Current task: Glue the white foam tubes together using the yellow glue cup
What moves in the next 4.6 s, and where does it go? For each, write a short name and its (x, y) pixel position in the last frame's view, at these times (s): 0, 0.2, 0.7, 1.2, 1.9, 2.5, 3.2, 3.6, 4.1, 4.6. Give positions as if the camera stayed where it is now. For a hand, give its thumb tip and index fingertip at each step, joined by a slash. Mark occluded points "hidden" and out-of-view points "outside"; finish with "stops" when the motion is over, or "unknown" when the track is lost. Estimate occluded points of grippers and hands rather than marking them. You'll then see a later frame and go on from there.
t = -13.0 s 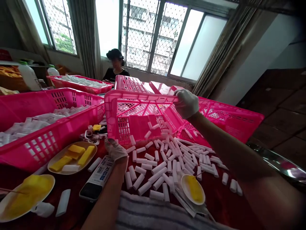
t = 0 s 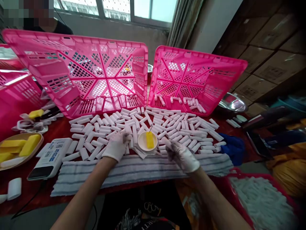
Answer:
white foam tube: hidden (123, 136) (128, 152) (132, 151) (132, 144) (136, 142) (136, 142) (137, 140) (137, 139) (136, 144)
white foam tube: (167, 142) (168, 140) (153, 137) (154, 139) (157, 142) (153, 138) (151, 142) (152, 144) (152, 140) (151, 144)
left hand: (130, 137)/(128, 135) (126, 137)/(123, 135) (134, 148)/(130, 142) (134, 150)/(134, 145) (134, 147)/(132, 138) (138, 144)/(136, 138) (138, 145)/(137, 138) (138, 143)/(137, 137) (138, 142)/(137, 136) (140, 145)/(137, 140)
right hand: (171, 142)/(166, 142) (175, 139)/(172, 138) (156, 136)/(154, 136) unknown

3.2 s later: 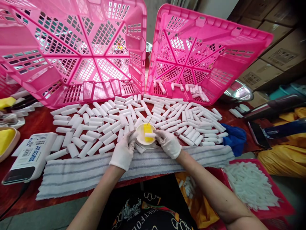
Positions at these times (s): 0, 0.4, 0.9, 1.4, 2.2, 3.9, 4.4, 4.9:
white foam tube: (133, 135) (134, 133) (135, 132) (133, 139) (138, 142) hidden hidden hidden
white foam tube: (151, 135) (151, 138) (152, 132) (151, 137) (154, 140) hidden hidden hidden
white foam tube: hidden hidden hidden hidden hidden hidden (113, 143) (129, 142)
white foam tube: hidden hidden hidden hidden hidden (184, 137) (171, 138) (151, 131)
left hand: (135, 139)/(134, 131) (136, 137)/(134, 129) (136, 136)/(134, 129) (138, 140)/(134, 134) (142, 145)/(138, 137) (116, 149)/(111, 143) (119, 145)/(114, 137) (137, 140)/(131, 136)
right hand: (155, 137)/(153, 130) (156, 136)/(155, 133) (157, 136)/(154, 130) (154, 138)/(153, 136) (163, 133)/(159, 135) (187, 141)/(191, 141) (178, 137)/(173, 134) (155, 132)/(152, 128)

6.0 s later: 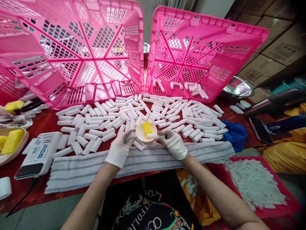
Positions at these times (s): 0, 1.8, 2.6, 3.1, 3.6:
white foam tube: hidden (116, 122) (132, 136) stops
white foam tube: hidden (180, 118) (150, 129) (151, 134) (154, 139)
left hand: (136, 138)/(134, 131) (120, 130)/(118, 125) (136, 136)/(133, 131) (135, 135)/(132, 131) (137, 137)/(133, 131)
right hand: (158, 137)/(158, 134) (174, 120)/(175, 119) (154, 130)/(152, 126) (155, 135)/(153, 131) (157, 139)/(158, 135)

